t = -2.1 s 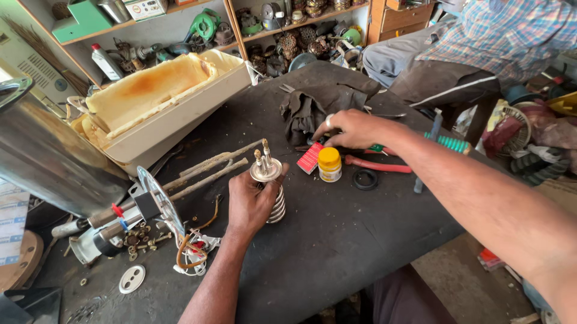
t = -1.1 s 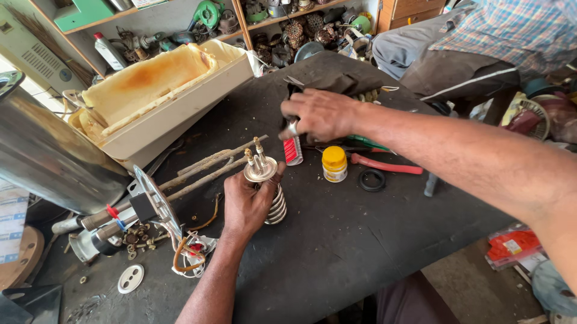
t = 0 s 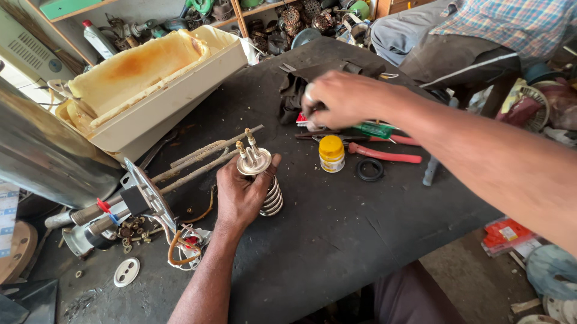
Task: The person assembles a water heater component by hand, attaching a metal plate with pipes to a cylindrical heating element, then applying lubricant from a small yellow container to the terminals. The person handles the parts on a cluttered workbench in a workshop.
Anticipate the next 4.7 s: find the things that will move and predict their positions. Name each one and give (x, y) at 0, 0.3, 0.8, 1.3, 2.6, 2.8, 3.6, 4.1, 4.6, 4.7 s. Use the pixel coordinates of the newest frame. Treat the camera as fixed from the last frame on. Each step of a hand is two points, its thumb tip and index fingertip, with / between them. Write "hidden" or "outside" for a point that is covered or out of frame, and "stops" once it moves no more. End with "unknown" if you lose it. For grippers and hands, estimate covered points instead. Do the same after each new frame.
coiled metal heating element: (261, 176) (260, 176) (282, 201) (308, 203) (307, 211) (305, 213) (301, 218) stops
yellow jar lid with applicator: (331, 146) (327, 144) (325, 151) (325, 154) (326, 162) stops
small white jar of yellow paste: (332, 162) (328, 160) (327, 170) (329, 172) (328, 176) (326, 179) stops
left hand: (276, 159)/(265, 170) (275, 160)/(267, 167) (293, 181)/(310, 174) (319, 190)/(338, 181) (318, 197)/(335, 188) (317, 199)/(331, 191) (315, 205)/(332, 195) stops
right hand: (313, 130)/(310, 116) (322, 166)/(325, 131) (316, 163)/(325, 144) (325, 162)/(323, 147) (332, 177)/(301, 131) (333, 185)/(303, 129) (324, 187)/(296, 127) (332, 182)/(300, 119) (332, 178)/(303, 121) (331, 184)/(304, 121)

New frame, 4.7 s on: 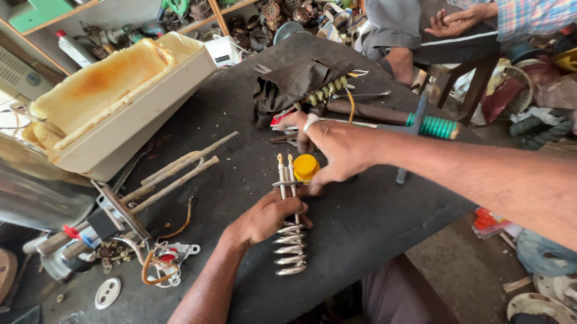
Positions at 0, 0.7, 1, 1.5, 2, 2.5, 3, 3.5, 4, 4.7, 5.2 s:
coiled metal heating element: (289, 220) (289, 219) (290, 218) (290, 217) (291, 216) (283, 218) (260, 190) (265, 183) (268, 181) (270, 185) (271, 185)
yellow jar lid with applicator: (306, 166) (305, 164) (307, 164) (306, 159) (308, 142) (316, 140) (319, 134) (314, 125) (325, 125) (289, 130) (288, 134)
left hand: (299, 204)/(317, 192) (300, 204)/(318, 193) (299, 204)/(317, 193) (300, 204)/(320, 191) (300, 204)/(320, 192) (290, 207)/(284, 218) (269, 190)/(271, 181) (277, 185)/(270, 171) (281, 190)/(275, 177) (285, 193)/(277, 181) (295, 196)/(269, 171)
right hand: (315, 184)/(283, 122) (316, 179)/(280, 117) (316, 181)/(277, 118) (313, 173)/(277, 117) (312, 159)/(293, 123) (316, 155)/(306, 128) (316, 147)/(315, 127) (310, 138)/(311, 121) (320, 126)/(315, 121) (285, 134)/(281, 128) (287, 146)/(281, 130)

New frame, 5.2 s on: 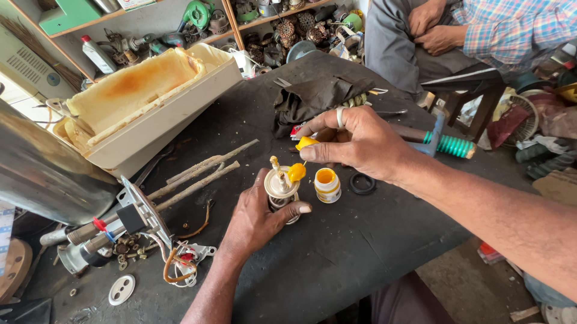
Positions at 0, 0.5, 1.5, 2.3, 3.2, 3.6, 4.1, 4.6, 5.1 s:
coiled metal heating element: (284, 193) (285, 187) (284, 183) (293, 190) (294, 181) (294, 183) (295, 185) (293, 187) (292, 194)
yellow jar lid with applicator: (307, 144) (308, 139) (310, 141) (296, 152) (318, 152) (309, 153) (307, 156) (323, 154) (326, 155)
left hand: (307, 205)/(282, 180) (306, 201)/(289, 173) (305, 209)/(280, 192) (324, 215)/(287, 178) (325, 213)/(285, 182) (325, 214)/(285, 176) (323, 216)/(287, 176) (321, 219)/(291, 176) (316, 227)/(292, 174)
right hand: (305, 155)/(299, 140) (304, 152)/(301, 133) (305, 153)/(304, 132) (286, 171)/(288, 137) (310, 167)/(309, 137) (301, 170)/(300, 141) (301, 177)/(297, 145) (325, 174)/(309, 144) (331, 175)/(311, 145)

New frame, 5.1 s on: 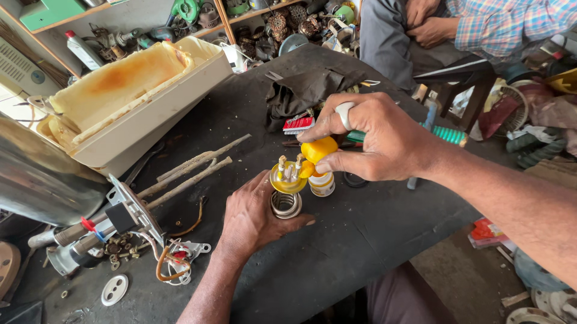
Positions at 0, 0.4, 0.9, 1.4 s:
yellow jar lid with applicator: (319, 148) (311, 152) (311, 157) (306, 153)
left hand: (312, 221)/(286, 168) (303, 224)/(287, 175) (293, 226)/(292, 181) (278, 226)/(296, 189)
right hand: (325, 168)/(304, 138) (320, 170)/(294, 147) (319, 175)/(289, 148) (317, 166)/(290, 104)

